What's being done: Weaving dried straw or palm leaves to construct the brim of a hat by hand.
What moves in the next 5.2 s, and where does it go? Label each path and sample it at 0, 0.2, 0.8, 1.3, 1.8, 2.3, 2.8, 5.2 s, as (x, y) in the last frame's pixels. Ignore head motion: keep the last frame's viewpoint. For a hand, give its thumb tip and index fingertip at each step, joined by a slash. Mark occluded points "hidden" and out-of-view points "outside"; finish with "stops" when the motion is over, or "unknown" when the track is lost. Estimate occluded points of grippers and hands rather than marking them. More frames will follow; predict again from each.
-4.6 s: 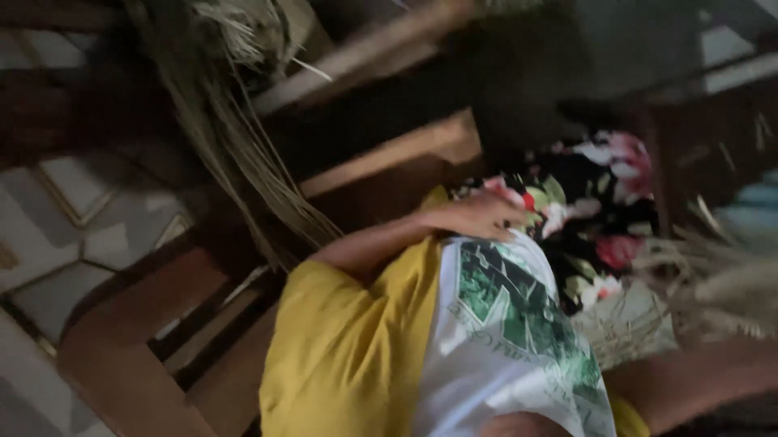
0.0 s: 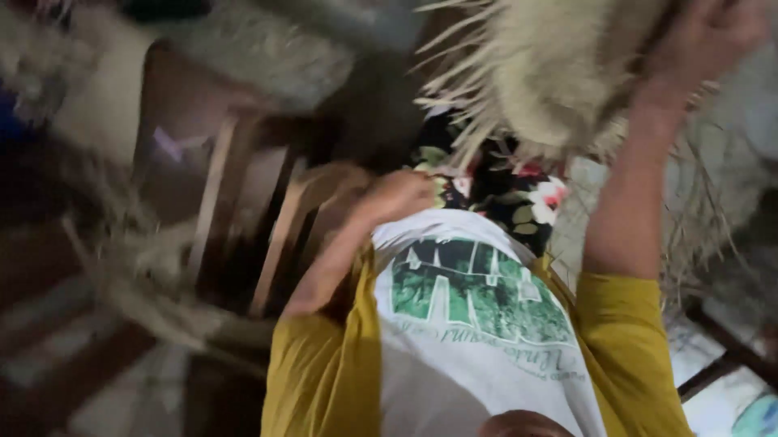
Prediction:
partly woven straw hat on wooden form: (571, 61) (581, 61) (522, 47) (498, 96) (460, 149) (454, 161) (424, 157) (385, 188)
left hand: (436, 200)/(438, 195) (350, 146)/(353, 152) (443, 104)/(420, 97) (424, 141)/(421, 145) (444, 173)/(438, 146) (451, 191)/(429, 206) (439, 231)/(438, 227) (108, 213)/(111, 202)
right hand: outside outside/(701, 20) (616, 1)/(616, 38) unknown

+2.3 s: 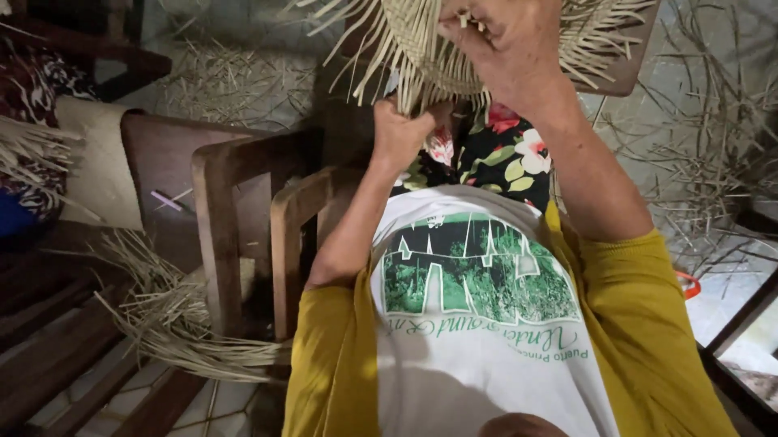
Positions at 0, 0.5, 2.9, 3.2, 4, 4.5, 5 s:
partly woven straw hat on wooden form: (450, 42) (413, 45) (365, 39) (365, 39) outside outside outside
metal weaving tool with wooden handle: hidden hidden (6, 155) (454, 159) outside outside (559, 36)
left hand: (443, 110)/(419, 130) (431, 159)/(429, 155) (46, 156)/(47, 142) (418, 177)/(432, 160) outside (428, 5)/(424, 10) (420, 58)/(420, 63)
right hand: (434, 16)/(447, 25) (432, 31)/(439, 31) (387, 426)/(396, 397) (493, 178)/(470, 148) outside outside unknown

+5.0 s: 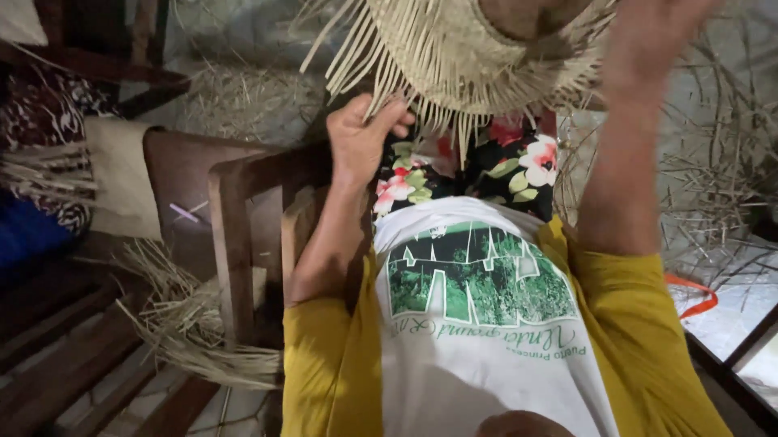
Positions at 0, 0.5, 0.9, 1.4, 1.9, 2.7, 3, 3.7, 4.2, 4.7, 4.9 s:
partly woven straw hat on wooden form: (480, 49) (488, 54) (483, 54) (481, 56) (480, 53) (479, 52) (474, 53) (470, 47) stops
metal weaving tool with wooden handle: (528, 91) (491, 133) (576, 137) (583, 129) (590, 122) (585, 127) (582, 137) (560, 105) (564, 121) (558, 126) (571, 95)
left hand: (402, 106)/(403, 110) (402, 148)/(402, 140) (417, 93)/(391, 122) (425, 86)/(408, 120) (421, 98)/(425, 90) (419, 93)/(412, 117) (418, 94)/(423, 109) (419, 92)/(409, 114) (404, 93)/(404, 125) (410, 107)/(414, 107) (402, 110)/(408, 94)

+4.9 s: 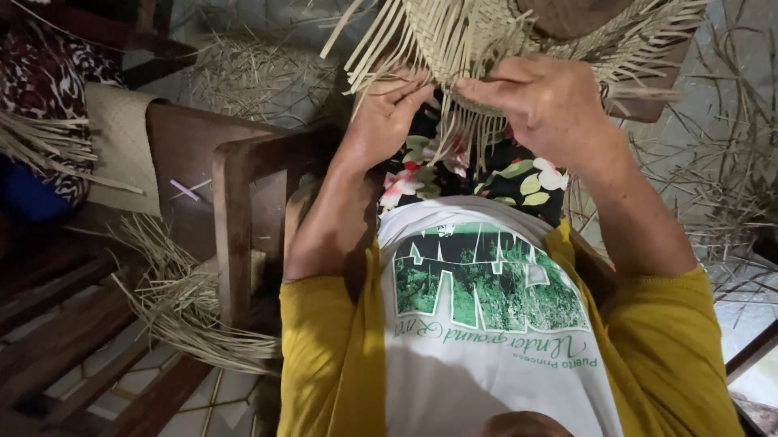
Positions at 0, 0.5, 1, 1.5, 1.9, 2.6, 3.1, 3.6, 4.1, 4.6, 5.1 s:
metal weaving tool with wooden handle: (610, 92) (587, 111) (592, 111) (590, 111) (588, 111) (588, 110) (588, 110) (591, 111) (593, 110) (623, 125) (622, 126)
left hand: (425, 94)/(432, 78) (437, 156)/(432, 177) (435, 82)/(431, 69) (425, 90)/(438, 83) (435, 105)/(432, 102) (441, 87)/(432, 86) (441, 85)/(431, 70) (406, 64)/(415, 84) (444, 74)/(427, 99) (426, 64)/(394, 98) (429, 70)/(426, 93)
right hand: (501, 78)/(460, 90) (477, 93)/(461, 86) (478, 91)/(464, 85) (478, 91)/(466, 84) (477, 90)/(464, 81) (475, 92)/(460, 82) (474, 92)/(460, 82) (484, 90)/(460, 81) (503, 77)/(455, 79) (526, 86)/(486, 76) (532, 90)/(487, 81)

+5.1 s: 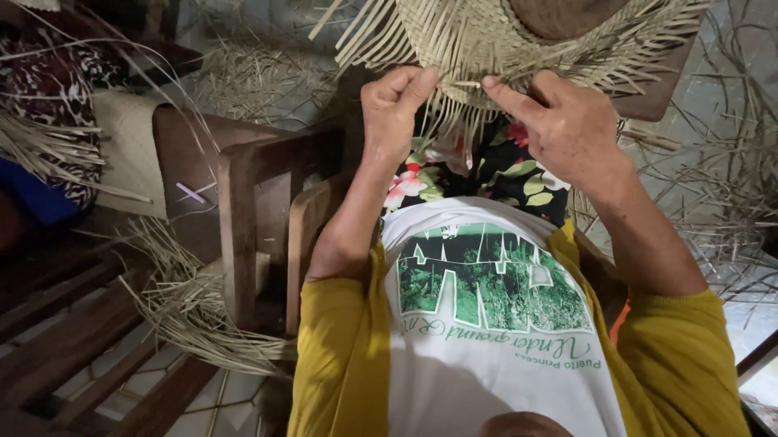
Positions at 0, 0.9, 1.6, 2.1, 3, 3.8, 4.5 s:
metal weaving tool with wooden handle: (625, 127) (607, 118) (610, 122) (597, 98) (580, 128) (583, 110) (583, 110)
left hand: (432, 75)/(429, 96) (447, 78)/(411, 107) (443, 82)/(433, 105) (446, 83)/(430, 103) (432, 84)/(409, 117) (414, 101)/(421, 106) (429, 107)/(432, 101)
right hand: (535, 93)/(489, 85) (517, 96)/(475, 101) (511, 96)/(475, 86) (502, 80)/(473, 88) (496, 93)/(457, 91) (467, 97)/(456, 90) (466, 96)/(460, 88)

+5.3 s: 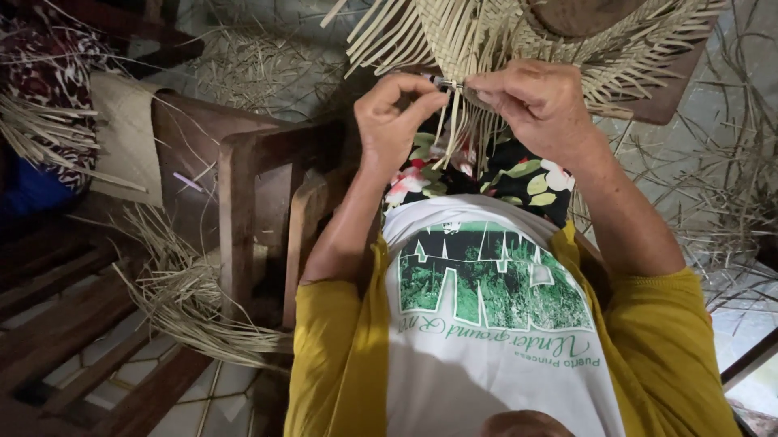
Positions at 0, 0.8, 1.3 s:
left hand: (444, 95)/(438, 96) (457, 91)/(445, 89) (458, 88)/(452, 72)

